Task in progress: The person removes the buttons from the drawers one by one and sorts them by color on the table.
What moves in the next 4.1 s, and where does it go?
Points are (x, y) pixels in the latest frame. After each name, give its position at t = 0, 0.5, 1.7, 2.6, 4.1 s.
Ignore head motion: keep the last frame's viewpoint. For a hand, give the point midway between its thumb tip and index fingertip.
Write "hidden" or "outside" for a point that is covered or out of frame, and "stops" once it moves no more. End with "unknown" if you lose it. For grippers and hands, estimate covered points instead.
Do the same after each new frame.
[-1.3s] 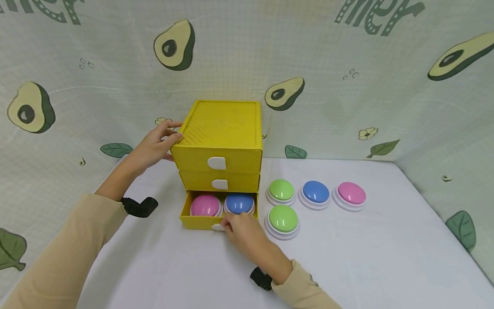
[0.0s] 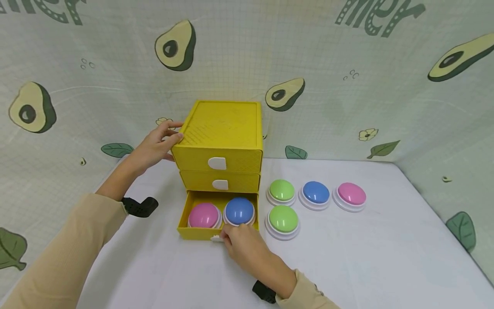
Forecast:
blue button with white base: (239, 212) (239, 212) (239, 212) (235, 226) (234, 217)
right hand: (222, 243) (221, 253) (226, 245) (228, 228) (226, 224)

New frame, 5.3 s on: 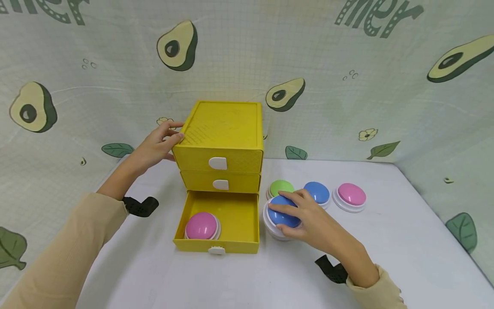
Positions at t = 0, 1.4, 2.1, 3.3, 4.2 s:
blue button with white base: (283, 215) (321, 223) stops
right hand: (275, 221) (317, 228) (317, 227) (260, 226) (206, 230)

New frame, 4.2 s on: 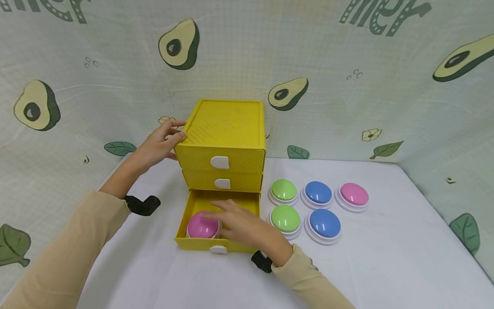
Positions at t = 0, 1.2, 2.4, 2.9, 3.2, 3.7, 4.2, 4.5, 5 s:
pink button with white base: (204, 226) (203, 226) (215, 214) (235, 212) (253, 209) (291, 206) (324, 210) (338, 212) (356, 220)
right hand: (207, 229) (198, 234) (210, 223) (230, 218) (251, 214) (291, 213) (325, 217) (339, 219) (357, 226)

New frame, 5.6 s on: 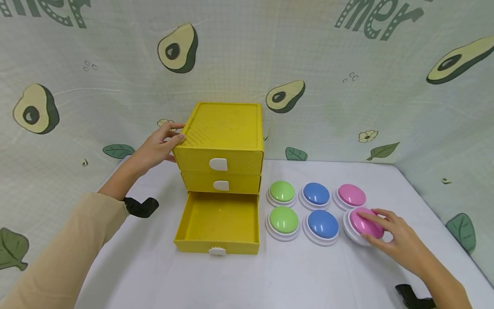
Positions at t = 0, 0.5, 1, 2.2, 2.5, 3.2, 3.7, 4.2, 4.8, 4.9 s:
right hand: (367, 230) (366, 235) (364, 235) (337, 221) (312, 229) (248, 256) (229, 261) (218, 261) (220, 256) (220, 256)

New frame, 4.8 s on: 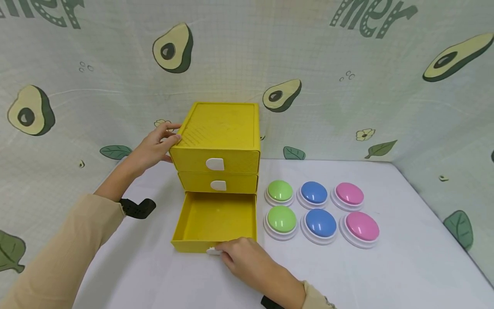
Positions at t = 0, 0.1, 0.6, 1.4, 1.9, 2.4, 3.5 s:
yellow drawer with white handle: (217, 224) (217, 224) (217, 224) (218, 219) (218, 215) (219, 209) (220, 200)
right hand: (217, 256) (217, 256) (217, 254) (218, 244) (219, 235) (221, 221) (223, 207)

